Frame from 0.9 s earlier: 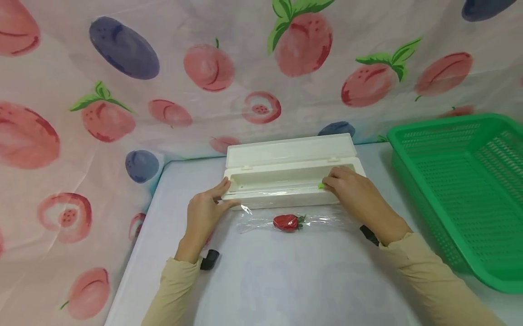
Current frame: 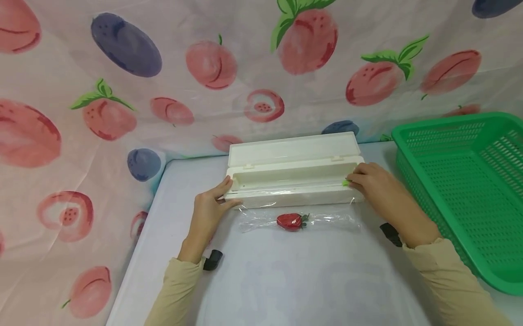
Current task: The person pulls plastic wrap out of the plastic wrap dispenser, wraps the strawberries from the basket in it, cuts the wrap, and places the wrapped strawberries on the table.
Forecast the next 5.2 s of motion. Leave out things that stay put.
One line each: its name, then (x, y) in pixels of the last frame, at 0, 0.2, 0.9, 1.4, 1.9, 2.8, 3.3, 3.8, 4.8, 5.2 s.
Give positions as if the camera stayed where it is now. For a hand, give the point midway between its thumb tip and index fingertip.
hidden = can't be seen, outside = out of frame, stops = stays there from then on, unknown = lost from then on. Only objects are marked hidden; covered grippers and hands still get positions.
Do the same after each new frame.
red strawberry: (290, 221) (290, 221) (290, 221) (290, 221) (290, 221) (288, 221) (288, 221) (289, 231) (291, 235) (291, 237)
green slide cutter: (346, 183) (356, 183) (364, 182) stops
clear plastic wrap sheet: (300, 218) (300, 218) (300, 218) (300, 218) (300, 218) (292, 218) (290, 218) (290, 224) (290, 226) (291, 231)
left hand: (238, 190) (238, 190) (238, 190) (238, 190) (238, 190) (238, 191) (238, 192) (237, 195) (277, 229) (289, 236)
right hand: (348, 185) (359, 184) (368, 183) (363, 181) (327, 200) (295, 224) (294, 223) (295, 233) (296, 235) (296, 239)

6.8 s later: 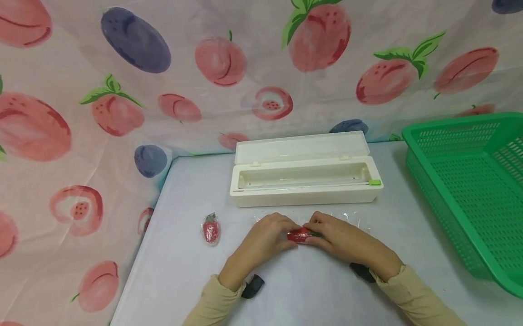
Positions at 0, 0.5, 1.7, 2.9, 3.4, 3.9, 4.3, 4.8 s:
red strawberry: (299, 235) (300, 231) (303, 235) (305, 236) (307, 225) (312, 226) (315, 229) (309, 217)
clear plastic wrap sheet: (300, 233) (300, 230) (303, 234) (301, 240) (306, 229) (309, 233) (312, 233) (306, 223)
left hand: (300, 237) (302, 230) (298, 232) (306, 233) (306, 223) (310, 223) (313, 225) (308, 212)
right hand: (304, 237) (306, 231) (307, 236) (308, 229) (316, 204) (318, 205) (319, 209) (314, 213)

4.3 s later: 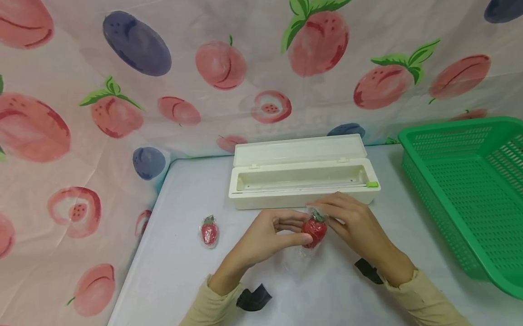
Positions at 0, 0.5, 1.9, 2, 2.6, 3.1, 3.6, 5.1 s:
red strawberry: (314, 231) (308, 219) (306, 211) (306, 211) (306, 207) (304, 211) (301, 211) (303, 215)
clear plastic wrap sheet: (311, 235) (305, 225) (305, 222) (305, 222) (306, 216) (306, 216) (301, 211) (303, 216)
left hand: (312, 227) (307, 214) (304, 203) (305, 204) (305, 203) (302, 203) (295, 201) (305, 215)
right hand: (317, 211) (312, 215) (308, 222) (308, 223) (305, 220) (304, 219) (306, 218) (318, 202)

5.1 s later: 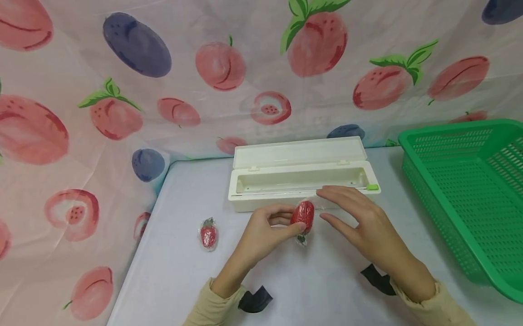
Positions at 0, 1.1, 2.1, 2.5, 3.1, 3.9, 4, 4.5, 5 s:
red strawberry: (303, 218) (314, 223) (312, 215) (313, 213) (314, 214) (314, 215) (314, 216) (311, 218) (308, 222)
clear plastic wrap sheet: (303, 219) (314, 224) (312, 215) (313, 213) (314, 214) (314, 215) (314, 216) (311, 218) (308, 221)
right hand: (318, 205) (320, 207) (313, 208) (311, 211) (312, 208) (317, 211) (315, 210) (309, 216) (308, 218)

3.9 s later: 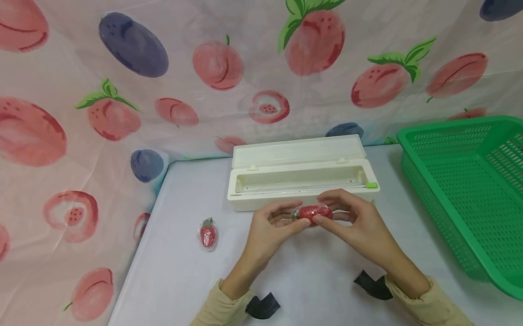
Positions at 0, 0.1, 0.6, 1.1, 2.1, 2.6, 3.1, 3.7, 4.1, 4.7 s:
red strawberry: (314, 214) (314, 214) (311, 217) (308, 221) (302, 217) (288, 220) (250, 227) (237, 235) (236, 237) hidden
clear plastic wrap sheet: (314, 214) (314, 214) (311, 217) (308, 220) (302, 217) (288, 220) (250, 227) (237, 235) (236, 237) hidden
left hand: (307, 212) (305, 210) (302, 209) (305, 211) (300, 212) (287, 216) (250, 222) (238, 230) (237, 233) unknown
right hand: (316, 210) (315, 209) (308, 214) (308, 217) (306, 215) (304, 216) (316, 220) (326, 226) (330, 230) unknown

